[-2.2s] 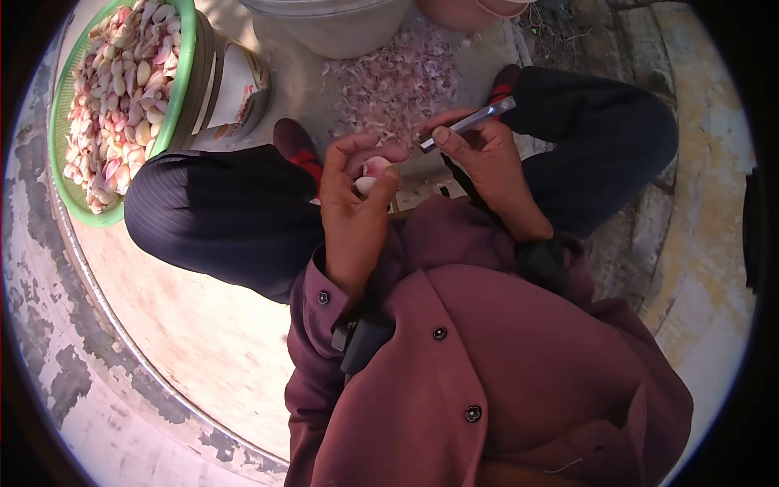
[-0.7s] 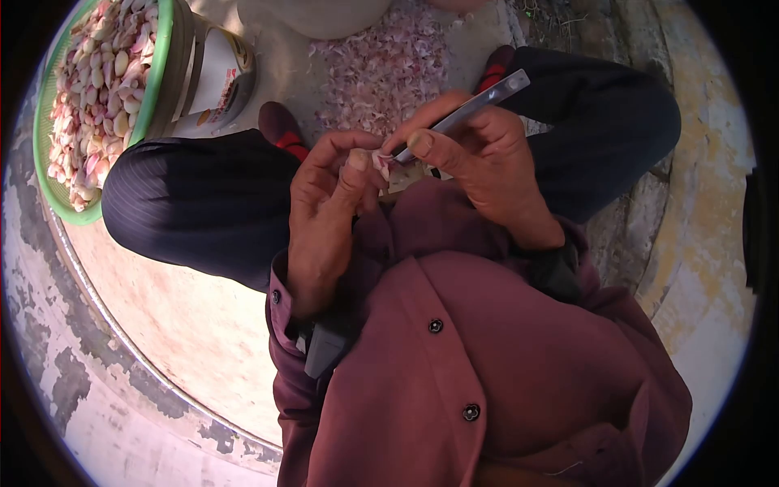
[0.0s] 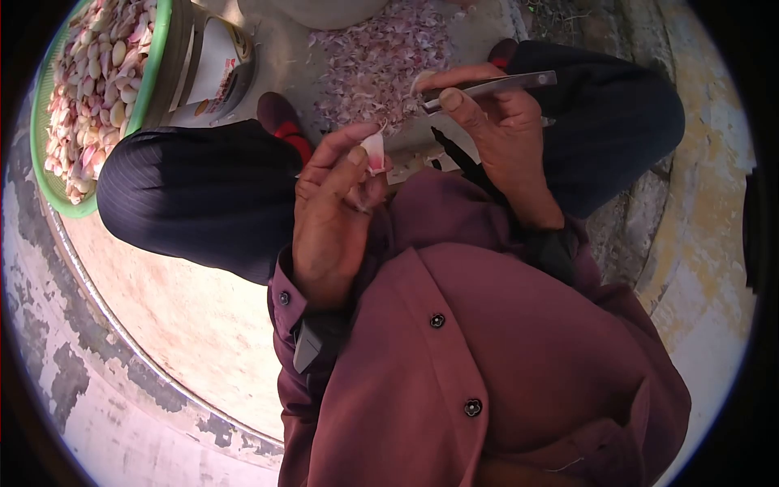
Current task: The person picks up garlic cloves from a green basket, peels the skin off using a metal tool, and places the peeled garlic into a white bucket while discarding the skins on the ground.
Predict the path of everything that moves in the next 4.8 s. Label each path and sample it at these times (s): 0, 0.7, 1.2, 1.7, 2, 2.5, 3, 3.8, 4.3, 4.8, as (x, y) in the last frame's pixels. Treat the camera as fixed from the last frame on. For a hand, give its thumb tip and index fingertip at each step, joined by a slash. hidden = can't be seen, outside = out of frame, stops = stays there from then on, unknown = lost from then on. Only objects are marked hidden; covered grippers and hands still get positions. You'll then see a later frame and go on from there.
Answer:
metal peeling tweezers: (489, 88) (482, 118) (476, 139) (492, 113) (487, 126) (496, 94) (482, 120) (485, 102) (477, 121) (458, 133)
garlic clove: (374, 152) (385, 153) (379, 152) (378, 141) (385, 149) (383, 156) (392, 163) (413, 143) (395, 149) (376, 150)
left hand: (362, 148)/(367, 125) (375, 149)/(371, 134) (382, 154)/(369, 138) (368, 146)/(366, 125) (378, 156)/(367, 136) (370, 158)/(381, 130) (375, 158)/(375, 148) (394, 163)/(387, 140) (387, 151)/(395, 133) (357, 139)/(380, 143)
right hand: (455, 88)/(445, 76) (430, 143)/(423, 123) (417, 168)/(410, 146) (450, 115)/(439, 96) (436, 156)/(426, 130) (461, 105)/(444, 94) (446, 140)/(432, 129) (448, 115)/(436, 112) (441, 142)/(427, 135) (451, 154)/(434, 166)

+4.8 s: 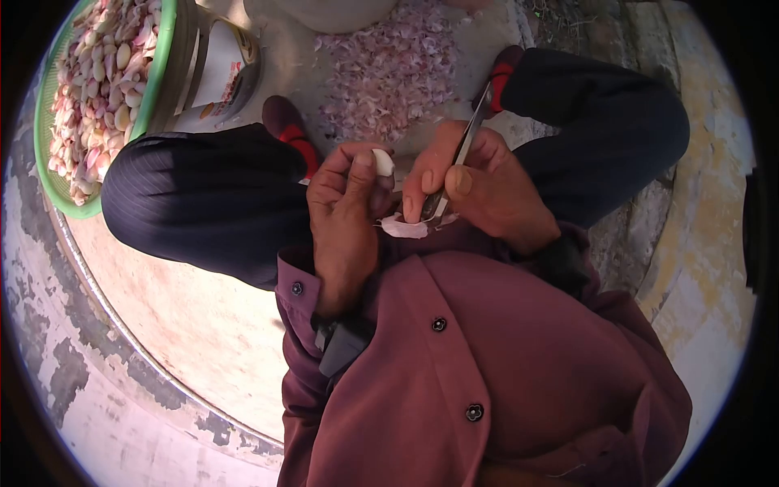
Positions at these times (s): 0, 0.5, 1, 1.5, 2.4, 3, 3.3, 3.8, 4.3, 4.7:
metal peeling tweezers: (463, 151) (458, 97) (490, 95) (477, 160) (483, 130) (475, 129) (477, 130) (472, 128) (462, 131) (476, 117)
garlic clove: hidden hidden (350, 65) (371, 164) (377, 158) (392, 171) (394, 171) (389, 157) (225, 13) hidden
right hand: (455, 173)/(438, 183) (443, 101)/(432, 97) (455, 102)/(437, 95) (411, 200)/(406, 157) (443, 152)/(422, 139) (454, 136)/(427, 136) (461, 137)/(431, 138) (445, 136)/(424, 137) (438, 156)/(428, 162) (450, 135)/(433, 144)

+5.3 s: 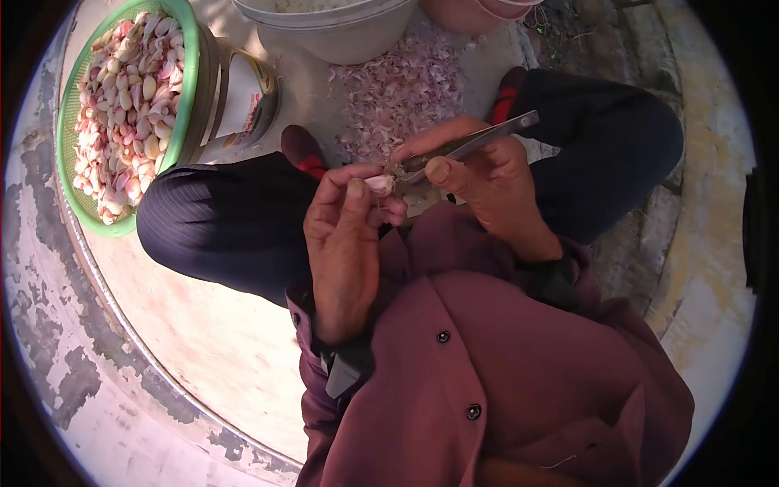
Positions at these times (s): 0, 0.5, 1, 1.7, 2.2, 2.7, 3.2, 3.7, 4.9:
metal peeling tweezers: (469, 144) (479, 182) (481, 181) (462, 171) (457, 171) (452, 171) (465, 165) (487, 167) (500, 155)
garlic clove: (380, 185) (392, 205) (392, 210) (400, 210) (403, 212) (408, 213) (400, 193) stops
left hand: (354, 181)/(369, 171) (377, 197)/(379, 191) (375, 204)/(372, 195) (376, 197)/(393, 203) (381, 196)/(400, 208) (392, 197)/(398, 201) (395, 194)/(391, 176) (408, 202)/(384, 168) (408, 207)/(389, 182)
right hand: (435, 169)/(419, 151) (433, 209)/(424, 175) (440, 208)/(428, 183) (438, 183)/(422, 178) (439, 177)/(422, 174) (442, 171)/(422, 174) (447, 170)/(428, 167) (453, 182)/(440, 168) (473, 160)/(459, 151)

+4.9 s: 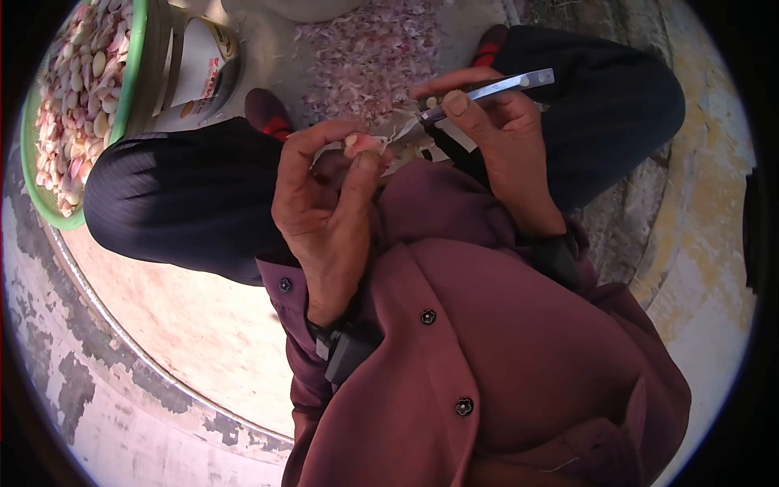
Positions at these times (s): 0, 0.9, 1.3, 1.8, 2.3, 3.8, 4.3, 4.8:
metal peeling tweezers: (484, 93) (473, 167) (461, 138) (459, 117) (461, 146) (473, 118) (461, 117) (470, 111)
garlic clove: (363, 146) (373, 163) (378, 167) (385, 165) (373, 171) (372, 162) (385, 164) (379, 152)
left hand: (372, 156)/(348, 126) (358, 163)/(360, 143) (367, 168)/(369, 155) (363, 152)/(379, 144) (342, 143)/(368, 161) (391, 178)/(361, 148) (400, 182)/(385, 156) (373, 160)/(354, 121)
right hand: (451, 98)/(435, 90) (410, 193)/(404, 157) (419, 160)/(406, 152) (429, 129)/(412, 129) (408, 183)/(398, 150) (434, 129)/(423, 122) (429, 132)/(415, 128) (431, 127)/(418, 115)

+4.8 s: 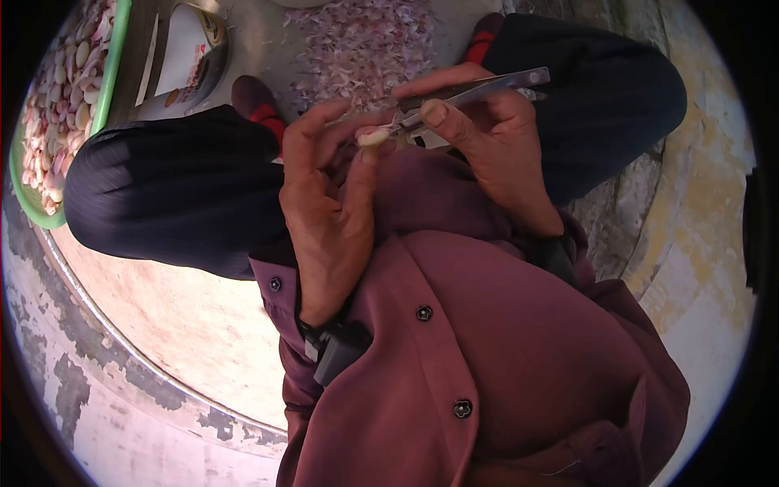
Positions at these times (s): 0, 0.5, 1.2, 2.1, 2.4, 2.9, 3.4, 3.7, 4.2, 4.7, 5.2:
metal peeling tweezers: (472, 94) (466, 93) (463, 90) (476, 104) (481, 99) (468, 57) (447, 62) (433, 57) (420, 52) (413, 53) (412, 60)
garlic clove: (374, 136) (380, 147) (374, 142) (378, 148) (374, 138) (310, 119) hidden hidden hidden hidden hidden
left hand: (367, 145)/(346, 103) (375, 158)/(370, 120) (391, 153)/(365, 114) (358, 148)/(355, 123) (360, 138)/(362, 111) (266, 98)/(317, 93) unknown
right hand: (430, 111)/(416, 98) (413, 127)/(400, 115) (436, 98)/(412, 105) (423, 126)/(408, 111) (431, 112)/(415, 105) (444, 59)/(422, 65) (411, 73)/(406, 73) (408, 67)/(403, 69) (393, 66)/(391, 68) (389, 69)/(389, 72) (386, 75)/(384, 75)

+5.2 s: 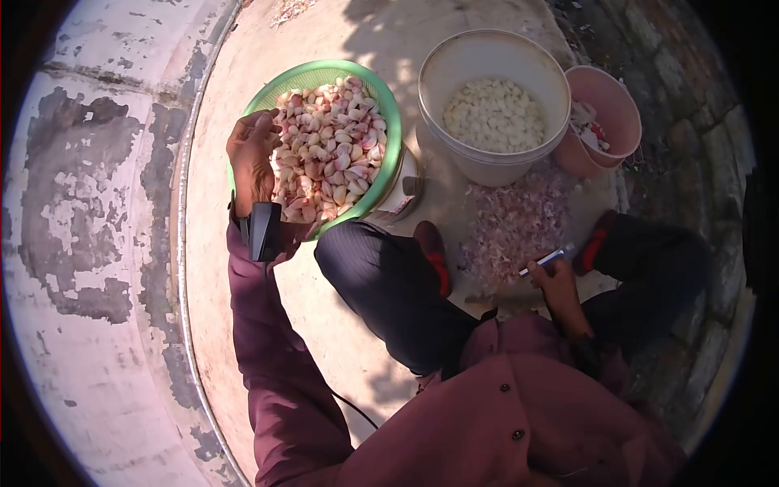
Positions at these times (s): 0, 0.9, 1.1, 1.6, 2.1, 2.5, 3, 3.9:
metal peeling tweezers: (545, 259) (587, 276) (578, 270) (587, 255) (576, 292) (578, 274) (583, 271) (564, 288)
garlic clove: hidden (530, 275) (526, 282) (510, 284) (524, 298) (528, 295) (509, 240) hidden
handful of garlic cloves: hidden (519, 296) (514, 301) (488, 305) (493, 311) (497, 315) (502, 278) (505, 313)
left hand: (268, 117)/(269, 111) (520, 268)/(522, 259) (516, 273)/(521, 263) (516, 289)/(515, 268) (523, 301)/(526, 289) (526, 305)/(526, 290) (506, 250)/(503, 236) (497, 271)/(519, 287)
right hand: (529, 266)/(528, 265) (559, 287)/(555, 272) (566, 273)/(553, 269) (575, 251)/(565, 246) (544, 304)/(541, 292) (569, 273)/(558, 271) (563, 273)/(556, 265) (536, 299)/(534, 282)

